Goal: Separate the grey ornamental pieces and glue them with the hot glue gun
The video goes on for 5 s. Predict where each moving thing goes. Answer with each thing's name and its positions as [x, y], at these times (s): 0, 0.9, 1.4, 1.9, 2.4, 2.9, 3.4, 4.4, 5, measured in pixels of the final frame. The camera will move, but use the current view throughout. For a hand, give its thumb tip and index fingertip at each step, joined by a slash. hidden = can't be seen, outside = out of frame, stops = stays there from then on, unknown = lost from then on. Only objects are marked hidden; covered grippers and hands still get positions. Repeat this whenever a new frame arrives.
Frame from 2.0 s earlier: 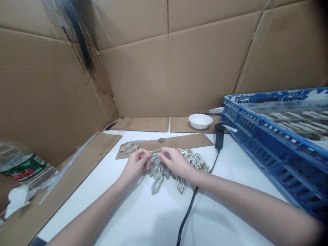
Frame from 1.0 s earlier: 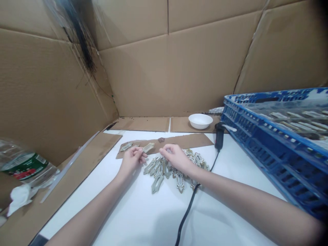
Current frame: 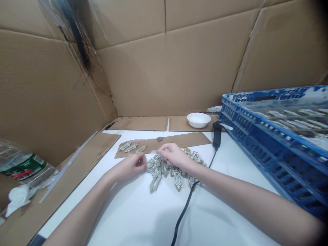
grey ornamental frame piece: [149, 164] [154, 154] [162, 143] [164, 150] [146, 145] [151, 148] stops
grey ornamental frame piece: hidden hidden hidden hidden hidden hidden [157, 157] [165, 152] [163, 153]
small flat grey oval insert: [154, 152] hidden hidden hidden hidden [177, 149] [174, 142] [169, 150] [166, 151]
left hand: [146, 167]/[145, 166] [155, 157]/[153, 155] [162, 146]/[159, 143] [164, 154]/[161, 151] [145, 145]/[145, 143] [149, 148]/[150, 148] [154, 156]/[155, 157] [159, 155]/[160, 152] [162, 159]/[161, 151]
right hand: [158, 152]/[160, 156] [158, 155]/[158, 158] [165, 144]/[165, 147] [166, 152]/[172, 152] [176, 141]/[174, 142] [176, 147]/[182, 151] [173, 141]/[181, 145] [171, 149]/[175, 154] [170, 154]/[174, 158]

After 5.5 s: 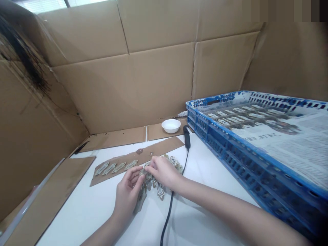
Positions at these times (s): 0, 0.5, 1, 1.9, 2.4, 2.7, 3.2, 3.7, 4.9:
grey ornamental frame piece: [144, 168] [137, 162] [139, 169] hidden hidden hidden hidden hidden hidden
grey ornamental frame piece: hidden hidden hidden [138, 175] [143, 171] [144, 170] [142, 173] stops
left hand: [144, 176]/[142, 169] [135, 168]/[132, 164] [136, 171]/[135, 170] [137, 177]/[139, 176] [141, 176]/[141, 171] [139, 178]/[143, 174] [138, 182]/[145, 179] [137, 177]/[140, 175] [143, 175]/[141, 170]
right hand: [147, 168]/[154, 171] [150, 155]/[158, 162] [156, 155]/[155, 157] [151, 158]/[152, 163] [147, 160]/[147, 169] [145, 166]/[149, 171] [143, 170]/[147, 176] [143, 172]/[147, 179] [147, 173]/[149, 179]

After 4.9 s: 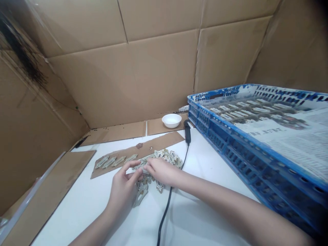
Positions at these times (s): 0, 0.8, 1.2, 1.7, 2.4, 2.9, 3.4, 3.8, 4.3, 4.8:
grey ornamental frame piece: [140, 167] [132, 158] [125, 168] [122, 169] [121, 171] stops
grey ornamental frame piece: hidden [139, 182] [139, 182] [139, 182] [140, 186] [142, 189] [146, 178] [153, 171] hidden hidden
left hand: [142, 168]/[140, 164] [133, 160]/[129, 154] [126, 171]/[123, 168] [122, 172]/[118, 171] [142, 180]/[137, 182] [138, 192]/[135, 187] [143, 178]/[146, 178] [145, 186]/[154, 178] [148, 189]/[155, 182] [148, 189]/[154, 186]
right hand: [146, 166]/[149, 172] [145, 155]/[154, 164] [150, 149]/[155, 158] [152, 150]/[153, 159] [153, 149]/[153, 157] [157, 147]/[156, 155] [157, 146]/[156, 155] [154, 148]/[153, 161] [149, 154]/[150, 163] [148, 154]/[152, 164]

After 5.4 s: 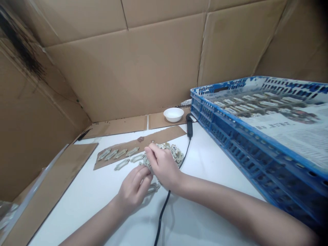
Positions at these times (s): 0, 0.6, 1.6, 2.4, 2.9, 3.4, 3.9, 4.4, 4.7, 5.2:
grey ornamental frame piece: hidden hidden [144, 160] [132, 149] [120, 142] [124, 143] [128, 143] stops
grey ornamental frame piece: [143, 170] [143, 170] [143, 170] [143, 170] [143, 170] [143, 170] [142, 169] [143, 169] [142, 161] [145, 147]
small flat grey oval insert: hidden hidden hidden [147, 151] [155, 142] [162, 135] [153, 142] [150, 144] [149, 145] [151, 152]
left hand: [149, 176]/[154, 180] [151, 179]/[153, 182] [141, 170]/[142, 176] [129, 158]/[130, 162] [119, 146]/[121, 147] [134, 143]/[134, 145] [144, 176]/[143, 164] [144, 176]/[139, 167] [142, 168]/[137, 166] [144, 148]/[143, 153]
right hand: [148, 149]/[150, 160] [148, 150]/[149, 159] [149, 145]/[153, 155] [149, 146]/[157, 149] [155, 145]/[153, 144] [160, 136]/[163, 138] [151, 143]/[157, 145] [150, 144]/[158, 147] [149, 145]/[156, 150] [150, 153]/[158, 158]

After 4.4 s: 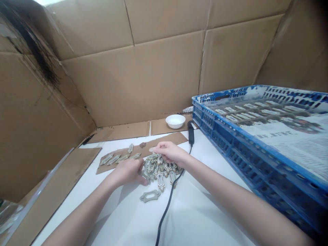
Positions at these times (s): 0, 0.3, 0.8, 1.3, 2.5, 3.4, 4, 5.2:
grey ornamental frame piece: [124, 169] [124, 169] [124, 169] [124, 169] [124, 169] [124, 169] [124, 169] [145, 161]
grey ornamental frame piece: [145, 175] [144, 166] [147, 152] [149, 153] [149, 153] [151, 153] [140, 146] [147, 152]
small flat grey oval insert: [152, 150] [151, 150] [153, 158] [154, 160] [151, 155] hidden hidden [146, 163]
left hand: [145, 182]/[141, 172] [143, 173]/[139, 171] [146, 153]/[145, 159] [148, 157]/[141, 163] [148, 154]/[146, 162] [149, 153]/[148, 162] [139, 145]/[140, 146] [141, 164]/[141, 170]
right hand: [152, 150]/[160, 153] [150, 151]/[158, 156] [151, 159]/[159, 164] [153, 161]/[159, 166] [152, 155]/[153, 161] [152, 151]/[161, 157] [156, 142]/[156, 149] [143, 168]/[155, 169]

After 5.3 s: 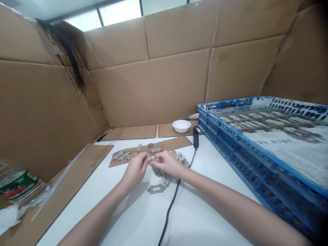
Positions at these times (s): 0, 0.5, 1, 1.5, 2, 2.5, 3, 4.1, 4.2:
grey ornamental frame piece: [156, 189] [156, 189] [156, 189] [156, 189] [156, 189] [156, 189] [156, 189] [151, 176] [148, 169]
small flat grey oval insert: [154, 158] [154, 156] [155, 156] [154, 156] [154, 156] [156, 155] hidden [154, 150] [154, 150]
left hand: [149, 157]/[149, 164] [149, 157]/[150, 162] [149, 162]/[151, 163] [148, 164]/[148, 169] [146, 161]/[148, 165] [150, 159]/[150, 163] [149, 157]/[152, 160] [144, 182]/[148, 178] [145, 174]/[147, 170]
right hand: [151, 163]/[162, 165] [152, 161]/[163, 163] [154, 161]/[163, 163] [155, 165]/[160, 168] [154, 159]/[161, 164] [155, 158]/[163, 164] [160, 150]/[161, 157] [158, 151]/[156, 152] [158, 151]/[157, 151]

